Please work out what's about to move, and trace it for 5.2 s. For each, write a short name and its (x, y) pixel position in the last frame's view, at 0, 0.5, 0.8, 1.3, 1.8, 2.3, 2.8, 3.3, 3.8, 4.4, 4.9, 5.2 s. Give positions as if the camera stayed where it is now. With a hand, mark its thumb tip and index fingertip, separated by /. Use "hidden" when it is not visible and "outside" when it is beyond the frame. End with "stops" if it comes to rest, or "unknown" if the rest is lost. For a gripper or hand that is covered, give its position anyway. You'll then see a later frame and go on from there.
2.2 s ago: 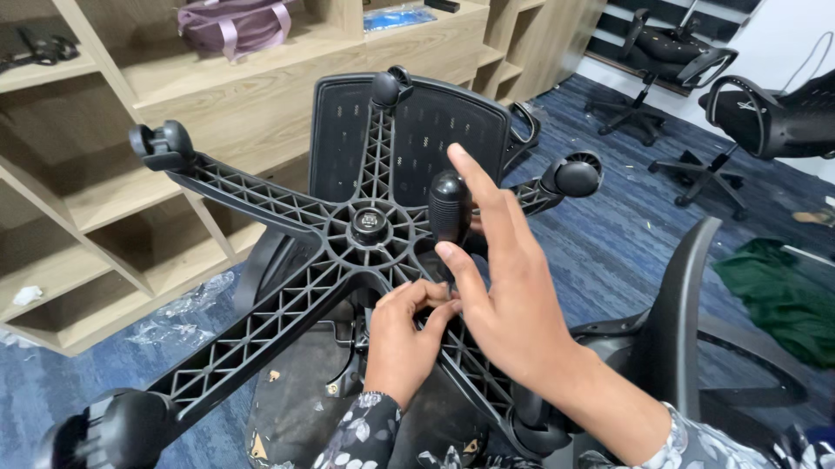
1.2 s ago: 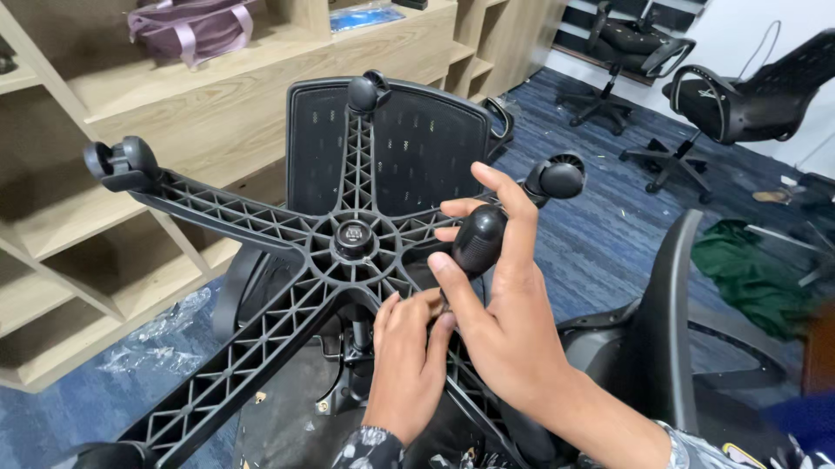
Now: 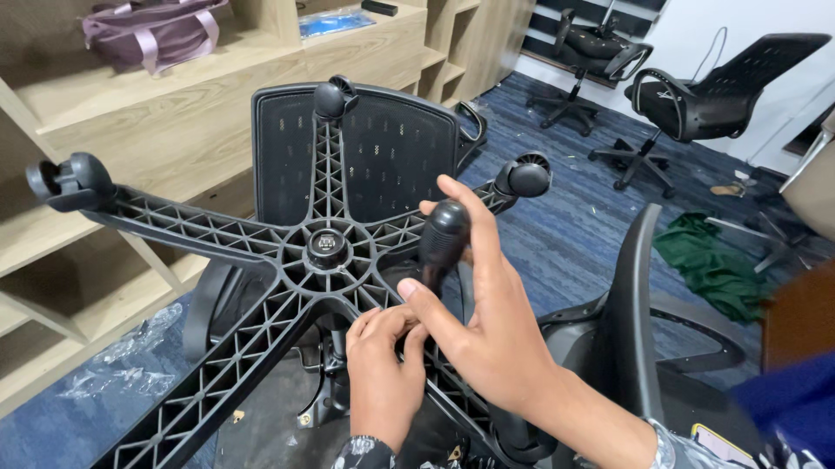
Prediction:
black-handled screwdriver: (441, 246) (453, 263) (423, 251) (452, 236) (454, 236) (454, 246) (453, 254) (441, 253) (464, 249) (434, 248) (441, 233) (438, 246)
left hand: (420, 326)/(421, 319) (442, 343)/(416, 304) (420, 325)/(423, 311) (427, 318)/(420, 316) (425, 325)/(428, 304) (428, 318)/(417, 313) (430, 324)/(427, 301) (428, 313)/(410, 311) (427, 317)/(422, 310) (416, 320)/(422, 305) (428, 312)/(420, 306) (435, 305)/(428, 266)
right hand: (407, 286)/(448, 182) (403, 290)/(455, 181) (404, 284)/(454, 171) (409, 280)/(467, 176) (448, 268)/(491, 165) (413, 288)/(470, 179) (425, 283)/(448, 210) (426, 298)/(439, 267) (433, 282)/(461, 203) (419, 287)/(423, 266) (419, 280)/(430, 242) (422, 284)/(441, 225)

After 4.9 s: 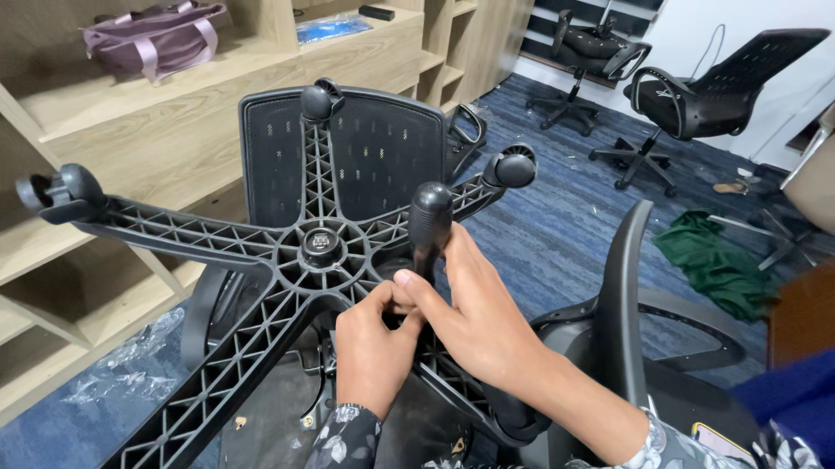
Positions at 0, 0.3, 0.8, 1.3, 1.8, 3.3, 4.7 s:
black-handled screwdriver: (428, 229) (424, 241) (457, 235) (447, 242) (438, 227) (424, 217) (435, 223)
left hand: (419, 308)/(411, 303) (424, 300)/(416, 262) (426, 303)/(418, 297) (434, 316)/(435, 299) (436, 305)/(424, 298) (426, 285)/(424, 268) (420, 301)/(420, 290)
right hand: (405, 274)/(417, 238) (408, 278)/(425, 220) (424, 270)/(473, 165) (411, 264)/(428, 206) (407, 260)/(425, 220) (442, 243)/(449, 160) (406, 266)/(450, 170)

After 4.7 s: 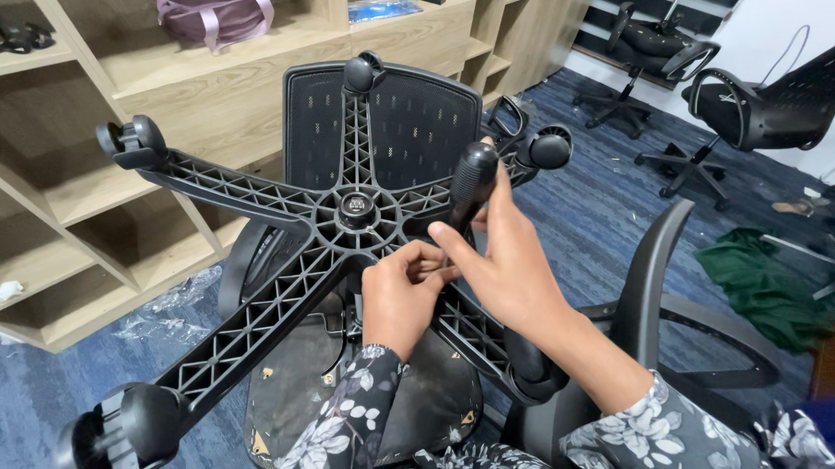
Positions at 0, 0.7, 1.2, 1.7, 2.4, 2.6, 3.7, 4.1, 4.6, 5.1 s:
black-handled screwdriver: (468, 193) (466, 199) (461, 181) (428, 190) (475, 180) (490, 195) (493, 190) (493, 193) (465, 189) (474, 183)
left hand: (445, 268)/(446, 258) (438, 270)/(440, 251) (446, 260)/(441, 257) (460, 273)/(426, 275) (453, 260)/(447, 253) (462, 269)/(448, 264) (468, 269)/(454, 266) (458, 266)/(457, 241) (464, 268)/(438, 266) (452, 260)/(471, 243)
right hand: (438, 227)/(489, 140) (449, 227)/(487, 133) (445, 224)/(494, 129) (431, 225)/(468, 150) (444, 206)/(490, 123) (452, 203)/(489, 136) (459, 207)/(504, 140) (459, 188)/(503, 125) (456, 193)/(501, 138) (459, 184)/(481, 133)

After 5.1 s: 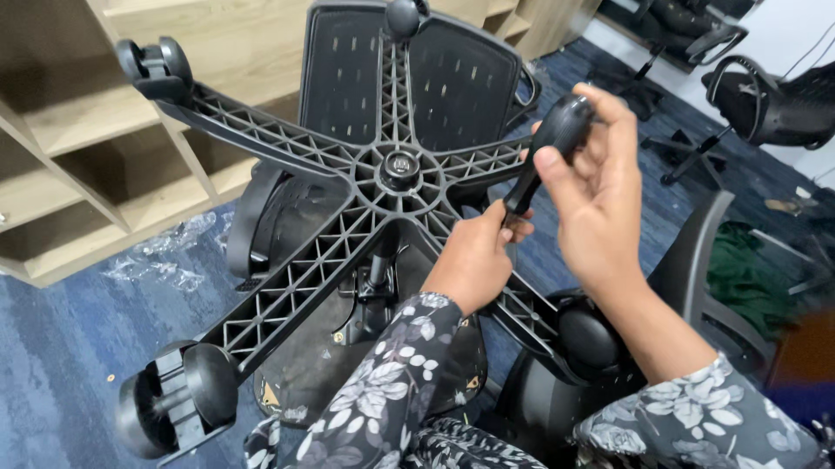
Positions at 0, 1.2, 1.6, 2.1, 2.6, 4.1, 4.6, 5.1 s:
black-handled screwdriver: (548, 150) (566, 148) (563, 157) (553, 155) (548, 150) (553, 150) (545, 154) (539, 160)
left hand: (502, 229)/(525, 214) (524, 234)/(505, 232) (509, 231)/(523, 222) (516, 235)/(497, 233) (503, 225)/(499, 231) (509, 232)/(507, 227) (510, 235)/(517, 222) (512, 239)/(494, 240)
right hand: (541, 150)/(577, 94) (565, 142)/(603, 86) (540, 141)/(589, 82) (550, 142)/(575, 102) (553, 144)/(586, 96) (558, 154)/(590, 99) (564, 157)/(588, 105) (563, 156)/(586, 94)

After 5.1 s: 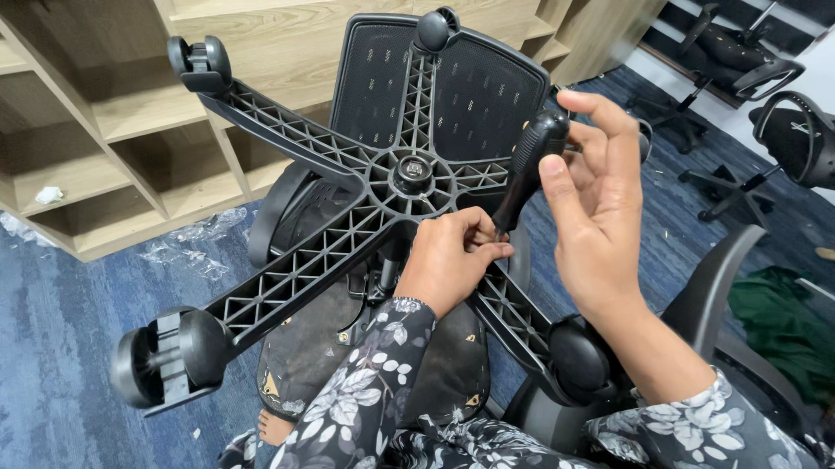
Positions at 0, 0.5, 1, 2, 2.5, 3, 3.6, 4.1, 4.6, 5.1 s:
black-handled screwdriver: (530, 167) (540, 174) (523, 168) (567, 183) (546, 166) (539, 165) (548, 175) (537, 163) (553, 168) (555, 174)
left hand: (504, 248)/(487, 247) (504, 250)/(498, 242) (505, 240)/(513, 230) (511, 262)/(497, 249) (503, 254)/(507, 241) (497, 263)/(513, 238) (498, 264)/(494, 257) (497, 260)/(504, 256) (499, 259)/(510, 254) (503, 258)/(488, 254)
right hand: (545, 161)/(570, 100) (529, 172)/(560, 117) (542, 171)/(551, 118) (544, 160)/(589, 117) (535, 163)/(581, 84) (559, 159)/(588, 101) (537, 165)/(573, 114) (532, 166)/(576, 107) (564, 159)/(597, 101) (538, 152)/(557, 116)

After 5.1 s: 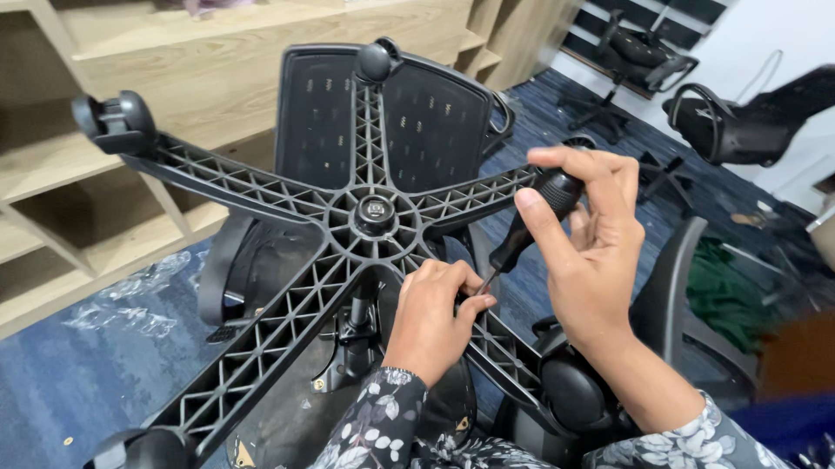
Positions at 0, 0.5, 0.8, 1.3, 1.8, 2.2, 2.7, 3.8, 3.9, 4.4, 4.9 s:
black-handled screwdriver: (538, 214) (520, 209) (520, 215) (518, 209) (539, 219) (518, 214) (510, 218) (525, 216) (523, 214) (531, 217) (528, 211)
left hand: (492, 297)/(476, 294) (471, 287)/(480, 289) (477, 291)/(473, 291) (470, 289)/(482, 278) (491, 298)/(472, 296) (480, 298)/(492, 297) (494, 301)/(475, 298) (496, 302)/(480, 297) (495, 302)/(479, 294) (484, 294)/(482, 293) (492, 290)/(473, 297)
right hand: (523, 199)/(538, 163) (527, 196)/(556, 147) (527, 197)/(534, 157) (554, 193)/(557, 157) (537, 199)/(545, 152) (532, 199)/(553, 150) (543, 222)/(551, 159) (537, 216)/(560, 143) (552, 208)/(569, 152) (507, 230)/(570, 162) (534, 215)/(553, 153)

